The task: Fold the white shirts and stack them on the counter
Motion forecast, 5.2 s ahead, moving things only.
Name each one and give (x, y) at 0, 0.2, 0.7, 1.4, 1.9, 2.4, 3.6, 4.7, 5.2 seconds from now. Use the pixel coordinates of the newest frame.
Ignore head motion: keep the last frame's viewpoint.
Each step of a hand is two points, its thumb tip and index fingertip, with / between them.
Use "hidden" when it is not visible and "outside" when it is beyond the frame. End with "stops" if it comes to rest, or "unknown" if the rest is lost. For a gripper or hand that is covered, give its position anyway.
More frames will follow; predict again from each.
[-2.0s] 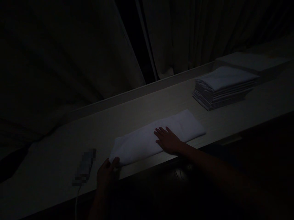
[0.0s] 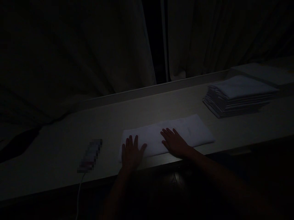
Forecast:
left hand: (145, 145)/(137, 136) (138, 144)/(129, 137) (139, 144)/(129, 136) (140, 139)/(132, 133) (140, 135)/(130, 129) stops
right hand: (164, 142)/(161, 133) (164, 142)/(161, 133) (145, 149)/(145, 137) (173, 122)/(172, 115) (173, 122)/(173, 115) (173, 122)/(173, 115) (173, 122)/(173, 115) (190, 124)/(191, 115) (190, 124)/(191, 115)

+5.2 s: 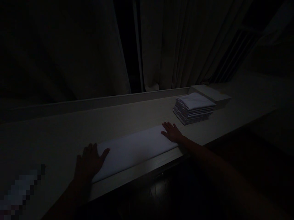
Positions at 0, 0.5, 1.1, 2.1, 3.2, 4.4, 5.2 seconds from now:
left hand: (107, 151)/(95, 145) (107, 151)/(96, 144) (107, 151)/(96, 145) (108, 151)/(96, 145) (107, 151)/(96, 145) (104, 154)/(102, 146) (108, 150)/(96, 144)

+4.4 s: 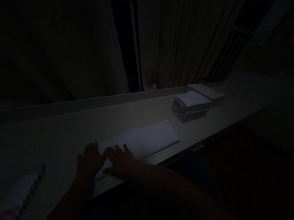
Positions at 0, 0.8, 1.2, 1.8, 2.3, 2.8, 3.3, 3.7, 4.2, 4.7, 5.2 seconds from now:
left hand: (105, 153)/(103, 145) (109, 149)/(97, 144) (109, 149)/(97, 144) unknown
right hand: (102, 175)/(106, 153) (165, 140)/(166, 130) unknown

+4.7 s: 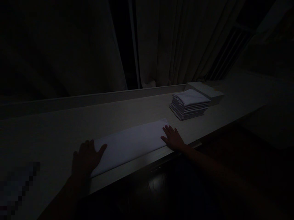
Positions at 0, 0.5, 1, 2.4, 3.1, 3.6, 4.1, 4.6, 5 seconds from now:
left hand: (105, 147)/(93, 141) (105, 147)/(93, 141) (105, 147)/(93, 142) (120, 157)/(118, 145) unknown

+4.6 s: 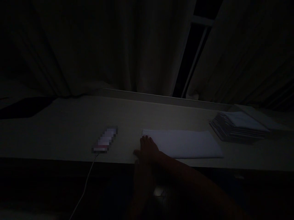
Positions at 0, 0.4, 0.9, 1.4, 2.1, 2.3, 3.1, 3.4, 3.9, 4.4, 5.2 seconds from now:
left hand: (152, 171)/(151, 158) (153, 172)/(150, 157) (152, 165)/(144, 152) (152, 167)/(145, 154) (149, 169)/(146, 155) (148, 169)/(145, 155) (154, 141)/(149, 134) (150, 140)/(146, 132) (147, 139)/(143, 132) (178, 152)/(178, 142) (177, 139)/(172, 131)
right hand: (134, 152)/(141, 139) (135, 142)/(141, 132) (136, 139)/(141, 130) (137, 139)/(141, 130) (145, 151)/(148, 139) (154, 150)/(156, 138) (161, 157)/(160, 144) (157, 155)/(158, 141) (179, 145)/(177, 135) (181, 145)/(180, 136) (192, 148)/(192, 139)

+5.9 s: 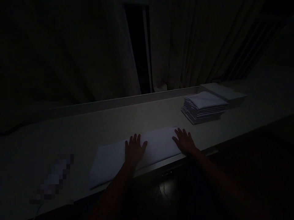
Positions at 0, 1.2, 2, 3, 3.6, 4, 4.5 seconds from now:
left hand: (146, 143)/(140, 135) (146, 143)/(140, 135) (166, 154)/(163, 141) (163, 152)/(163, 142) (163, 152)/(163, 141) (146, 158)/(145, 147) (108, 170)/(109, 157)
right hand: (173, 138)/(176, 131) (168, 131)/(172, 123) (168, 131)/(172, 124) (163, 145)/(165, 135) (169, 134)/(174, 127) (169, 134)/(174, 127) unknown

